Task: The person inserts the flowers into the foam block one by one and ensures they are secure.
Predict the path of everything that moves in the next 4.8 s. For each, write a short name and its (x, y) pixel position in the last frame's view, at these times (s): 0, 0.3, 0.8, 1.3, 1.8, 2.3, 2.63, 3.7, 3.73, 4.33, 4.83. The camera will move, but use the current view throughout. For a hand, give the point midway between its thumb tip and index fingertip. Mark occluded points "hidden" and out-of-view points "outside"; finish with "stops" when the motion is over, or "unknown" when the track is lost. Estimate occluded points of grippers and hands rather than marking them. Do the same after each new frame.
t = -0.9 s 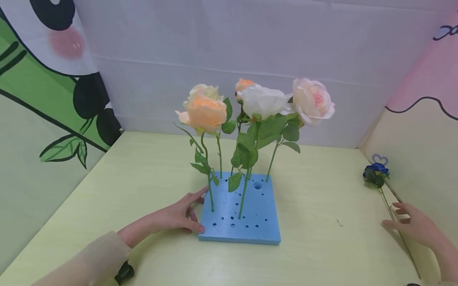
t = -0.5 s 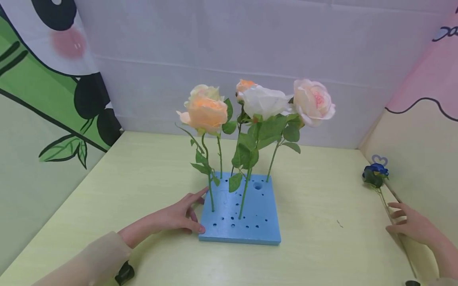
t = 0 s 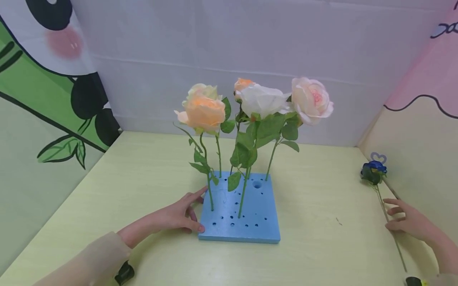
dark blue artificial rose: (374, 175) (373, 175) (367, 173) (367, 154) (368, 121) (372, 95) (356, 91) (314, 110) (312, 111) (297, 118) (296, 119)
right hand: (376, 211) (376, 210) (369, 210) (359, 197) (342, 177) (329, 167) (312, 168) (272, 173) (271, 174) (260, 175) (260, 176)

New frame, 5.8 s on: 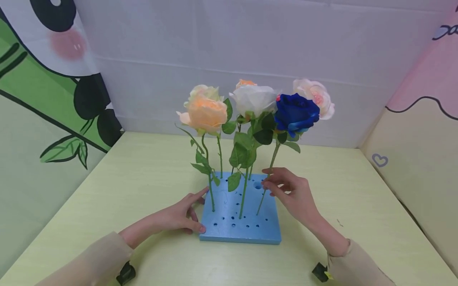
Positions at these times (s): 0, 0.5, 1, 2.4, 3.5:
dark blue artificial rose: (293, 122) (289, 122) (288, 124) (288, 137) (291, 133)
right hand: (258, 178) (255, 181) (254, 183) (253, 191) (255, 191)

